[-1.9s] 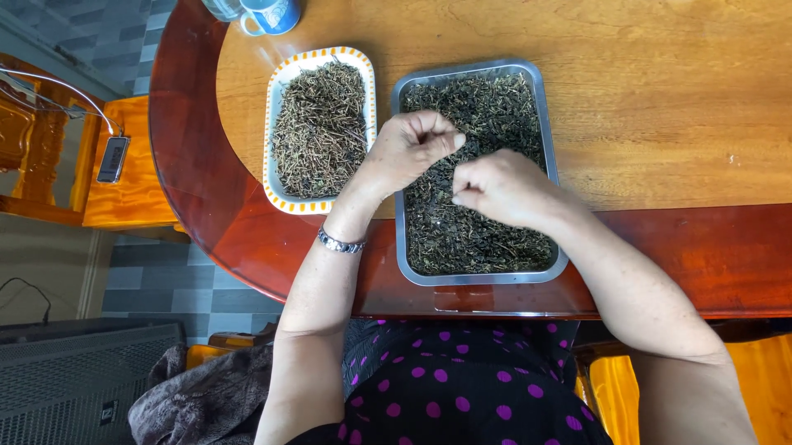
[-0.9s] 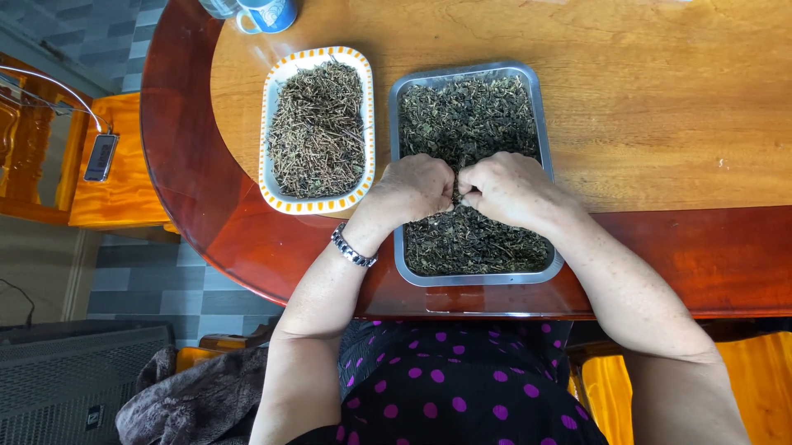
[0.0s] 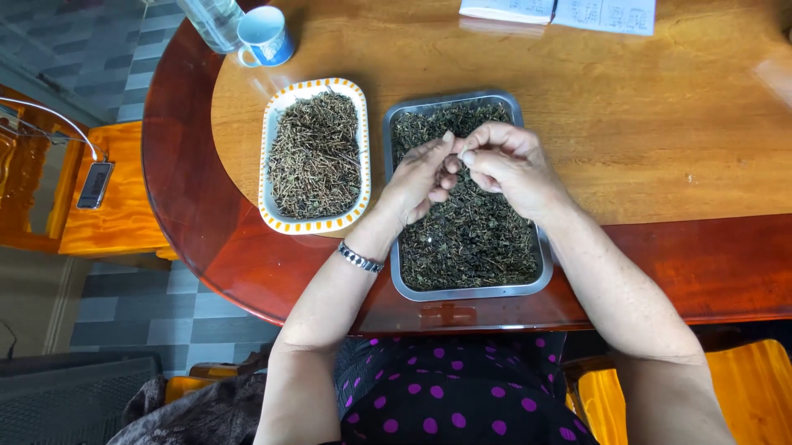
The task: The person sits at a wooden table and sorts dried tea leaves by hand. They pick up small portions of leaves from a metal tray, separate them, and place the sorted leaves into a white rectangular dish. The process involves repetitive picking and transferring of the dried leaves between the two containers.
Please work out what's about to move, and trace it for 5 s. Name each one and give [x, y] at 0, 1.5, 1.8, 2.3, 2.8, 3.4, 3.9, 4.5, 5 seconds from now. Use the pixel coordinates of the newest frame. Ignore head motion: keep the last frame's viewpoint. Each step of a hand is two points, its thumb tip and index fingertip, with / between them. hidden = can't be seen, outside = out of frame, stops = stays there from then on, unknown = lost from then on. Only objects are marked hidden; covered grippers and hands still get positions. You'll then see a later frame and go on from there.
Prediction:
left hand: [451, 132]/[465, 149] [223, 79]/[268, 63] [237, 92]/[262, 73] [358, 177]/[365, 181] [453, 213]/[431, 161] [441, 167]/[444, 168] [445, 186]/[441, 184] [445, 186]/[444, 186] [440, 174]/[441, 177]
right hand: [465, 156]/[464, 149] [593, 68]/[567, 76] [575, 78]/[552, 87] [570, 79]/[540, 100] [565, 77]/[538, 99] [561, 82]/[542, 101] [569, 76]/[547, 97] [550, 84]/[547, 95] [453, 193]/[447, 195]

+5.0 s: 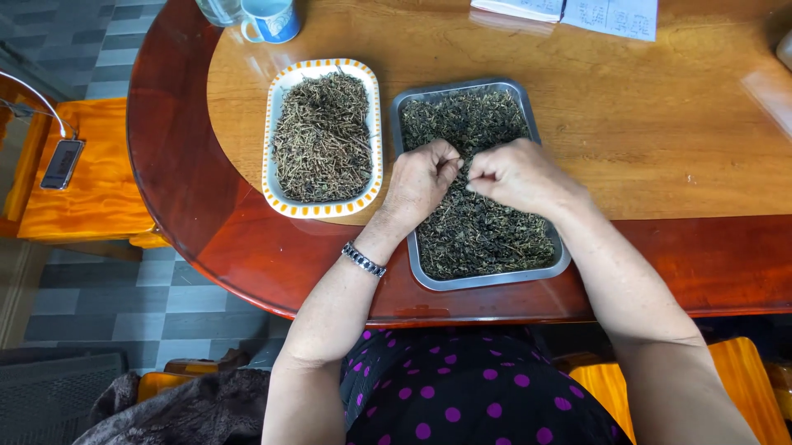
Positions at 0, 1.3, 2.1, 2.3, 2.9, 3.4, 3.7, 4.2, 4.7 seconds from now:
dark dried tea leaf sprig: [464, 168] [471, 154] [488, 148] [473, 150] [479, 152] [474, 160] [475, 164] [463, 152] [483, 156]
left hand: [458, 163]/[459, 166] [463, 157]/[471, 145] [458, 152]/[468, 144] [458, 152]/[468, 146] [456, 145]/[465, 142] [480, 173]/[473, 152] [477, 165]/[477, 157] [464, 167]/[471, 148] [482, 158]/[485, 143]
right hand: [474, 182]/[468, 184] [479, 164]/[476, 156] [484, 153]/[483, 149] [485, 151]/[488, 150] [484, 153]/[485, 148] [473, 166]/[478, 158] [475, 174]/[476, 170] [498, 131]/[486, 145] [476, 164]/[481, 175]

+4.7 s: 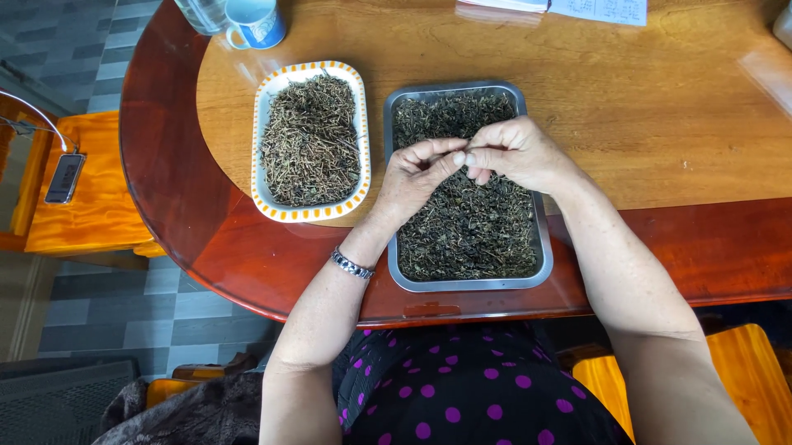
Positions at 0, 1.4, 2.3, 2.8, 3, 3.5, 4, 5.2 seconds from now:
left hand: [465, 153]/[468, 138] [416, 132]/[425, 127] [435, 136]/[439, 130] [445, 141]/[447, 139] [428, 132]/[435, 140] [417, 127]/[418, 137] [415, 127]/[415, 135] [437, 139]/[436, 139]
right hand: [460, 160]/[466, 171] [444, 186]/[441, 192] [451, 172]/[449, 174] [453, 166]/[454, 168] [468, 159]/[469, 141] [451, 171]/[452, 160] [442, 179]/[436, 173] [468, 157]/[466, 158]

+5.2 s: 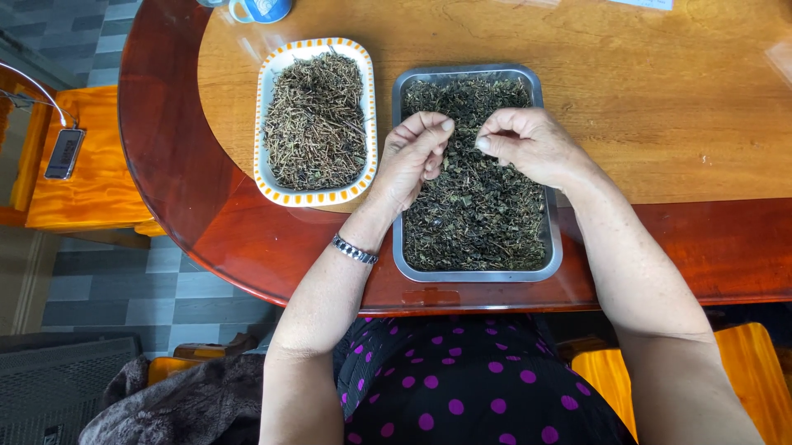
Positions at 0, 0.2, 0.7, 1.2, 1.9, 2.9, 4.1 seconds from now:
left hand: [450, 123]/[449, 123] [476, 147]/[470, 128] [451, 124]/[452, 125] [443, 120]/[438, 123] [465, 134]/[468, 134] [452, 127]/[453, 123] [470, 138]/[468, 132]
right hand: [481, 143]/[479, 145] [482, 132]/[482, 142] [482, 136]/[482, 142] [477, 161]/[476, 160] [465, 160]/[467, 152] [492, 126]/[486, 115] [472, 147]/[471, 143]

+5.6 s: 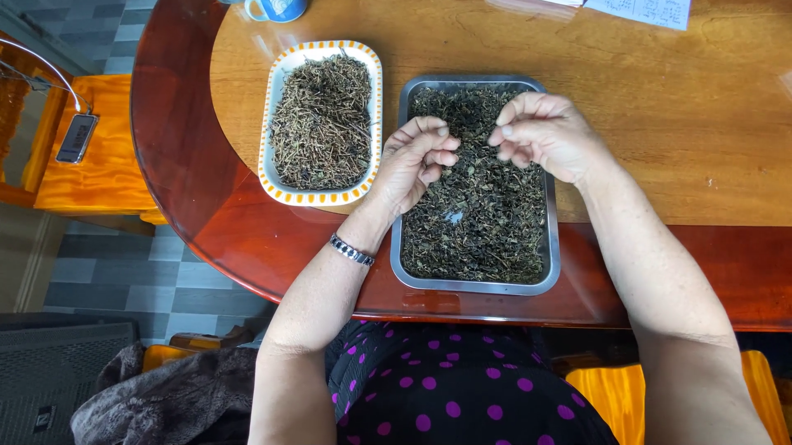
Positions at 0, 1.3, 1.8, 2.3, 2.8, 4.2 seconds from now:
left hand: [443, 130]/[442, 128] [437, 118]/[443, 138] [438, 118]/[454, 131] [442, 121]/[456, 131] stops
right hand: [505, 131]/[500, 123] [491, 158]/[486, 160] [490, 140]/[483, 135] [491, 145]/[484, 139] [499, 125]/[498, 124] [511, 177]/[502, 178]

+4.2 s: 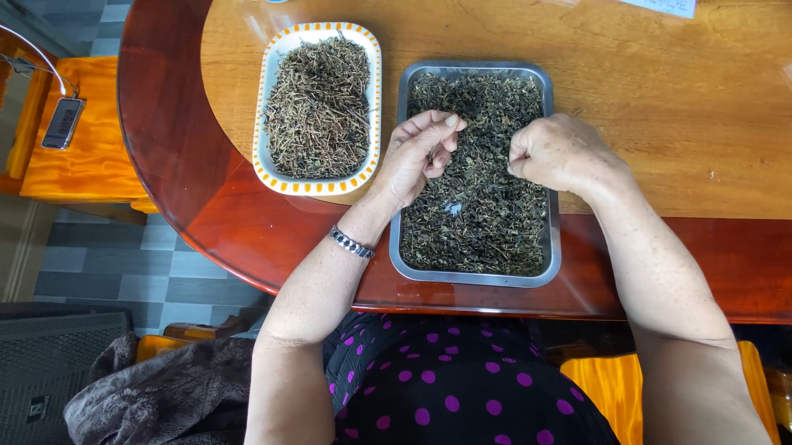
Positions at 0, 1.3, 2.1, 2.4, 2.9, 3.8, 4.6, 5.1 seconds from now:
left hand: [454, 117]/[462, 122] [449, 112]/[457, 115] [428, 100]/[440, 108] [421, 98]/[433, 108] [433, 103]/[443, 113] [461, 120]/[465, 114] [436, 101]/[440, 105] [434, 111]/[437, 105]
right hand: [513, 166]/[504, 167] [497, 140]/[499, 134] [429, 196]/[431, 186] [424, 199]/[424, 189] [431, 198]/[431, 196] [480, 132]/[479, 131] [495, 118]/[491, 117] [470, 143]/[472, 152]

